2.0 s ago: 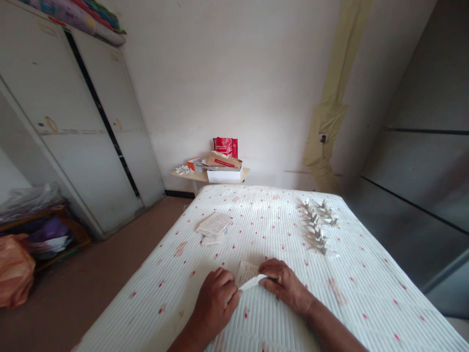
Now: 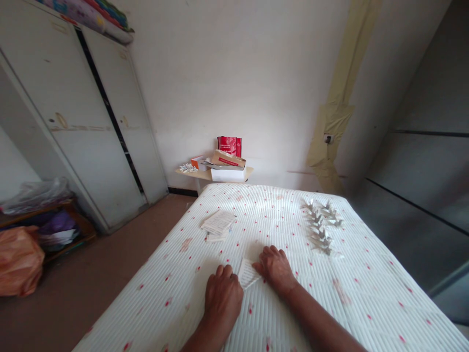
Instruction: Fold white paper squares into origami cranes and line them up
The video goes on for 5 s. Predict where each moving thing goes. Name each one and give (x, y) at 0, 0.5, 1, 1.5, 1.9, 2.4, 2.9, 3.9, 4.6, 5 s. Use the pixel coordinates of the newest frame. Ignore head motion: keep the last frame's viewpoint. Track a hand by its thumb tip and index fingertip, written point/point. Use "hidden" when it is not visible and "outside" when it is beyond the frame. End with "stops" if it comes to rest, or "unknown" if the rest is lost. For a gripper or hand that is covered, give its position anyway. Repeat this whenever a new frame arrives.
printed white paper square: (248, 275) (250, 272) (252, 269) stops
left hand: (234, 283)/(236, 289) (245, 283)/(254, 278) (246, 283)/(252, 282) (245, 285)/(254, 280) (244, 284)/(253, 280) (248, 276)/(258, 278) (243, 275)/(253, 277) (240, 274)/(240, 270) (231, 272)/(234, 270) (227, 269)/(231, 269)
right hand: (256, 264)/(261, 265) (259, 262)/(264, 263) (256, 278)/(258, 258) (270, 272)/(265, 253) (279, 266)/(270, 252) (271, 280)/(264, 280) (269, 283)/(269, 290) stops

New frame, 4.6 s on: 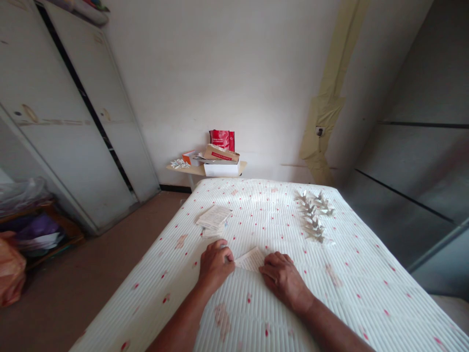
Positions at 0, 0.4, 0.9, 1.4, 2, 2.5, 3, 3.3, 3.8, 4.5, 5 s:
printed white paper square: (252, 261) (252, 261) (253, 260) (255, 261) (254, 263) (252, 262) (252, 268) (250, 271) (250, 265) stops
left hand: (228, 264)/(231, 263) (224, 262)/(228, 262) (237, 267)/(239, 257) (239, 269)/(243, 257) (239, 269)/(242, 259) (237, 267)/(242, 266) (233, 281)/(247, 284) (229, 282)/(245, 282) (236, 281)/(243, 281) (236, 258)/(234, 266) (236, 259)/(234, 265)
right hand: (265, 272)/(265, 279) (266, 272)/(265, 280) (270, 271)/(263, 262) (270, 273)/(266, 244) (271, 274)/(266, 242) (266, 280)/(258, 260) (263, 289)/(257, 285) (272, 285)/(259, 275) (265, 273)/(261, 275) (262, 257)/(262, 260) (263, 256)/(262, 259)

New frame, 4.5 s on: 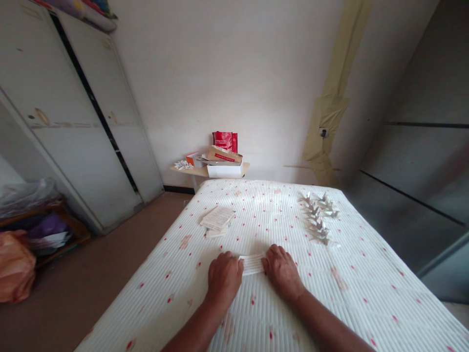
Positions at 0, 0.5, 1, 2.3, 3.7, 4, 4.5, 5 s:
printed white paper square: (252, 264) (252, 263) (252, 264) (268, 260) stops
left hand: (240, 259)/(238, 267) (239, 260)/(238, 267) (239, 261)/(237, 260) (257, 256)/(258, 256) (258, 265)/(257, 254) (253, 264)/(257, 255) (246, 264)/(256, 254) (253, 260)/(256, 246)
right hand: (266, 259)/(266, 261) (266, 258)/(266, 261) (265, 257)/(262, 252) (284, 259)/(278, 260) (286, 270)/(283, 262) (290, 271)/(284, 263) (293, 271)/(285, 263) (291, 269)/(284, 258)

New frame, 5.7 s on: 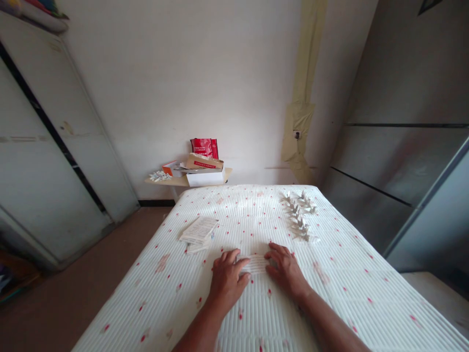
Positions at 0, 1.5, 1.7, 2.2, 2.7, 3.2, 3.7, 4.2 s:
left hand: (246, 274)/(251, 261) (233, 275)/(246, 261) (233, 274)/(246, 260) (241, 271)/(246, 260) (231, 270)/(245, 259) (239, 269)/(246, 260) (232, 271)/(245, 259) (241, 267)/(242, 248)
right hand: (272, 266)/(265, 260) (279, 269)/(270, 258) (276, 264)/(269, 252) (262, 269)/(260, 257) (275, 273)/(264, 258) (268, 267)/(264, 255) (278, 273)/(265, 254) (267, 262)/(263, 241)

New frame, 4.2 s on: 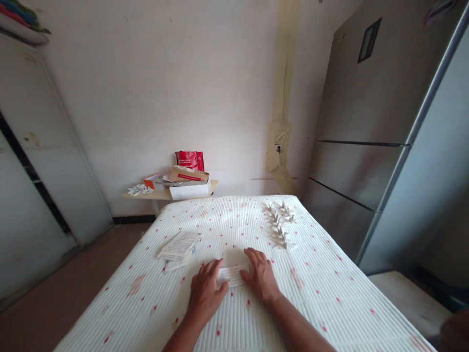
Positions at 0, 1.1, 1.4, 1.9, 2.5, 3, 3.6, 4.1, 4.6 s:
left hand: (222, 281)/(223, 262) (217, 285)/(227, 284) (218, 294)/(229, 287) (223, 294)/(231, 279) (223, 294)/(231, 277) (227, 292)/(233, 275) (220, 294)/(220, 277) (218, 294)/(222, 272) (219, 293)/(222, 276)
right hand: (248, 273)/(244, 252) (247, 282)/(241, 285) (253, 280)/(244, 281) (238, 269)/(238, 256) (256, 267)/(248, 253) (240, 275)/(234, 274) (240, 275)/(235, 274) (242, 293)/(236, 267) (242, 285)/(236, 270)

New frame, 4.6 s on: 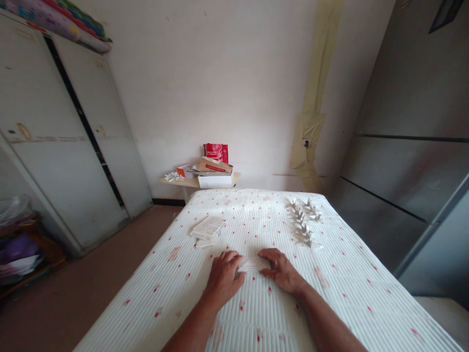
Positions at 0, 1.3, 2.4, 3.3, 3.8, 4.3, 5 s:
left hand: (242, 274)/(245, 260) (249, 273)/(253, 280) (244, 279)/(253, 271) (238, 261)/(243, 263) (238, 257)/(240, 248) (238, 258)/(242, 250) (239, 256)/(243, 255)
right hand: (263, 272)/(258, 257) (270, 259)/(262, 244) (277, 271)/(257, 258) (262, 254)/(262, 263) (259, 251)/(259, 252) stops

